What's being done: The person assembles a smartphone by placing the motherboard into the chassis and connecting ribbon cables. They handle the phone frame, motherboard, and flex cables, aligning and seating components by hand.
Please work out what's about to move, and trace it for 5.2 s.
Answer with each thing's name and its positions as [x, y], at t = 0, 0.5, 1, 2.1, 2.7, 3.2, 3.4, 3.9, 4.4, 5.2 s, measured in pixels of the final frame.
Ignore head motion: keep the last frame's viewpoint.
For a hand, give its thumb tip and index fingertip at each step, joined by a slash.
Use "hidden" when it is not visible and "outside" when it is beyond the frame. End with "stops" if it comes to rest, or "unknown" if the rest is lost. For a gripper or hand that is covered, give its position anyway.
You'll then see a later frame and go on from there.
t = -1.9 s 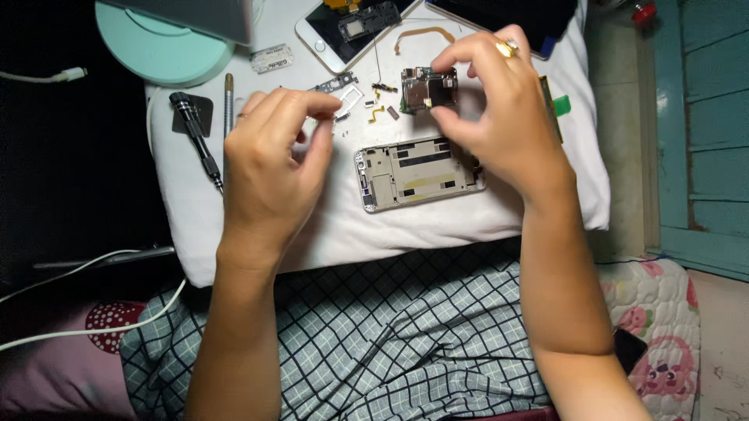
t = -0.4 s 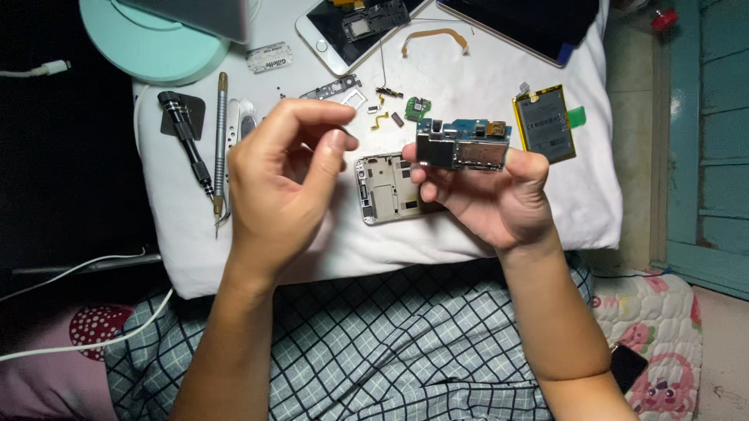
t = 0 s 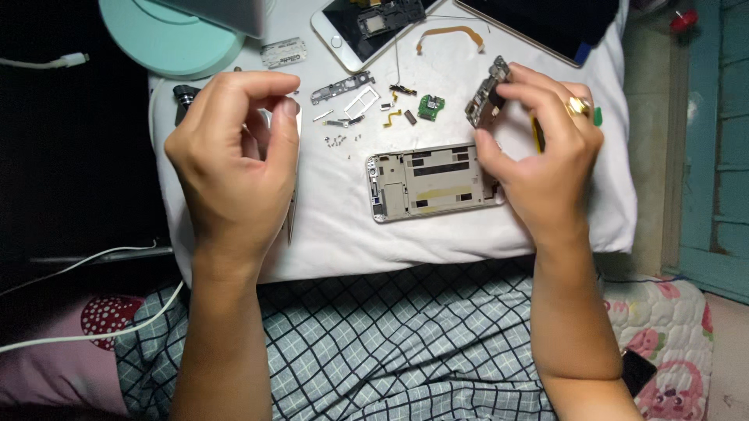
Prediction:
phone motherboard: [488, 92] [472, 98] stops
small dark rectangular component: [411, 117] [411, 117] [410, 120] [400, 174] [399, 185] [391, 187] [393, 191] [395, 194] [389, 196] [389, 190]
left hand: [277, 100]/[292, 93] [301, 110]/[315, 103] [313, 113]/[323, 110] [392, 175]/[384, 184] [401, 185]/[390, 176] [395, 188]/[373, 182] [399, 194]/[376, 185] [400, 197]/[377, 187] [401, 195]/[371, 193] [395, 198]/[390, 186]
right hand: [484, 126]/[502, 90] [448, 118]/[447, 99] [408, 120]/[418, 120] [404, 168]/[410, 173] [400, 172]/[408, 186] [394, 185]/[397, 200] [396, 188]/[400, 205] [395, 190]/[404, 208] [395, 197]/[397, 205] [390, 187]/[396, 190]

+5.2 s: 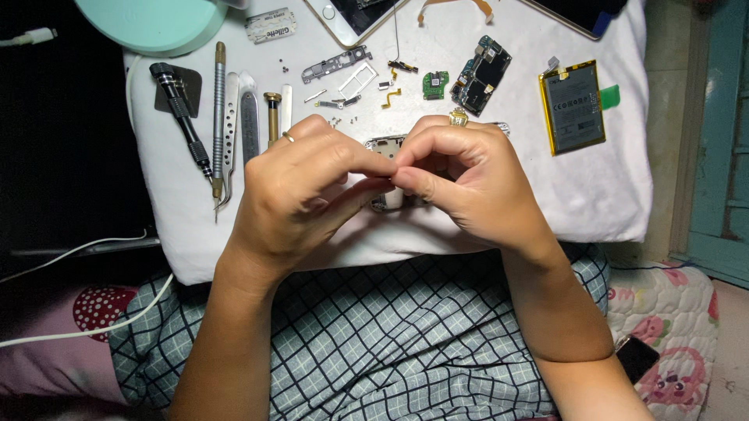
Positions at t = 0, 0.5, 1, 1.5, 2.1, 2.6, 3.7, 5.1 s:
phone motherboard: [481, 76] [481, 76] [481, 76] [481, 76] [481, 76] [481, 76] [487, 78] [399, 186]
small dark rectangular component: [391, 178] [380, 175] [375, 178] [374, 178] [375, 177] [376, 176] [376, 176] hidden
left hand: [397, 187]/[391, 173] [386, 174]/[372, 169] [375, 189]/[358, 171] [372, 189]/[354, 168] [370, 179]/[360, 166] [366, 165]/[361, 163] [344, 142]/[353, 134] [367, 162]/[356, 150]
right hand: [391, 174]/[398, 177] [393, 161]/[393, 158] [401, 162]/[401, 158] [399, 164]/[399, 159] [403, 163]/[402, 154] [412, 190]/[394, 174] [480, 105]/[519, 71] [411, 215]/[435, 182]

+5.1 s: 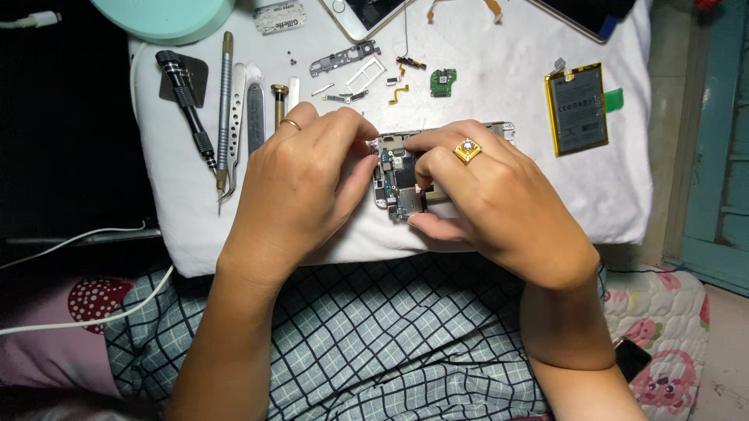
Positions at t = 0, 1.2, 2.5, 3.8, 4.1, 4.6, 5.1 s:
right hand: [412, 213]/[437, 179] [412, 200]/[432, 175] [410, 206]/[438, 170] stops

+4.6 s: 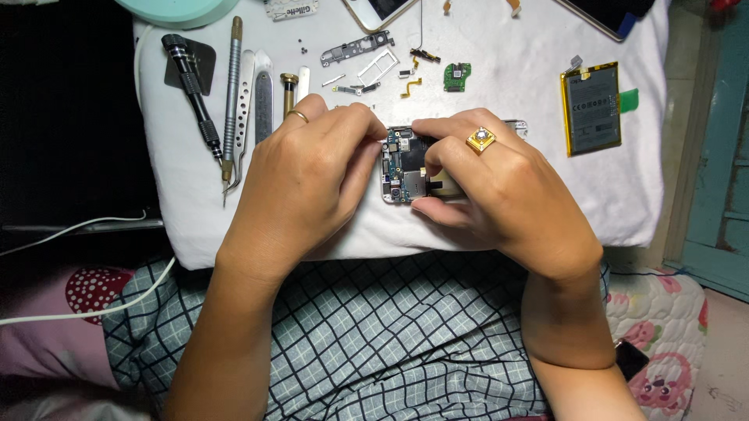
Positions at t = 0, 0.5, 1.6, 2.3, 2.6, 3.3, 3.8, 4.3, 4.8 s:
phone motherboard: [406, 167] [407, 168] [427, 164] [475, 126] [481, 124] [430, 158] [415, 176] [411, 166] [409, 168]
right hand: [416, 196]/[447, 173] [417, 202]/[453, 170] [433, 199]/[472, 168] [535, 129]/[466, 112] [542, 114]/[454, 118] [443, 190]/[468, 152] [422, 205]/[456, 177] [415, 196]/[451, 170] [414, 199]/[447, 171]

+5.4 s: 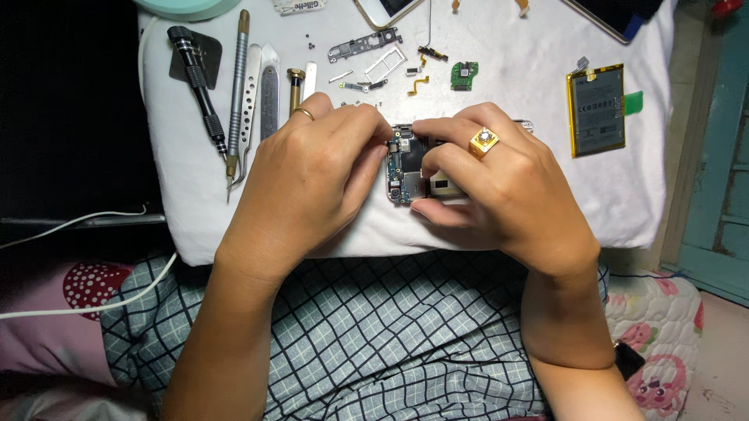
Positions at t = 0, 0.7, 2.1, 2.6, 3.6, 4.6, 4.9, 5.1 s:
left hand: [376, 147]/[371, 145] [374, 148]/[372, 146] [378, 155]/[376, 148] [392, 201]/[386, 144] [408, 191]/[393, 151] [400, 159]/[393, 131] [399, 128]/[387, 128] [401, 119]/[382, 127]
right hand: [418, 192]/[440, 173] [415, 193]/[427, 145] [420, 195]/[407, 153] [431, 200]/[432, 148] [428, 195]/[426, 172] [432, 199]/[418, 158] [436, 200]/[415, 154] [440, 202]/[411, 146]

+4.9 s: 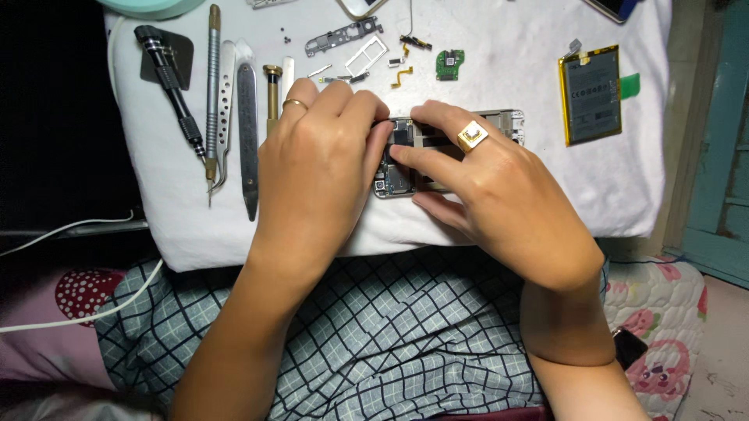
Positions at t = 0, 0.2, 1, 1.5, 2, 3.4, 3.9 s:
left hand: [383, 123]/[370, 124] [384, 113]/[365, 123] [381, 120]/[366, 129] [382, 120]/[365, 129] [382, 117]/[364, 127] [361, 178]/[356, 153] [369, 189]/[349, 183]
right hand: [424, 197]/[400, 150] [428, 199]/[394, 143] [398, 183]/[394, 160] [401, 185]/[396, 164] [403, 195]/[406, 166] [402, 178]/[422, 172] [393, 186]/[399, 164]

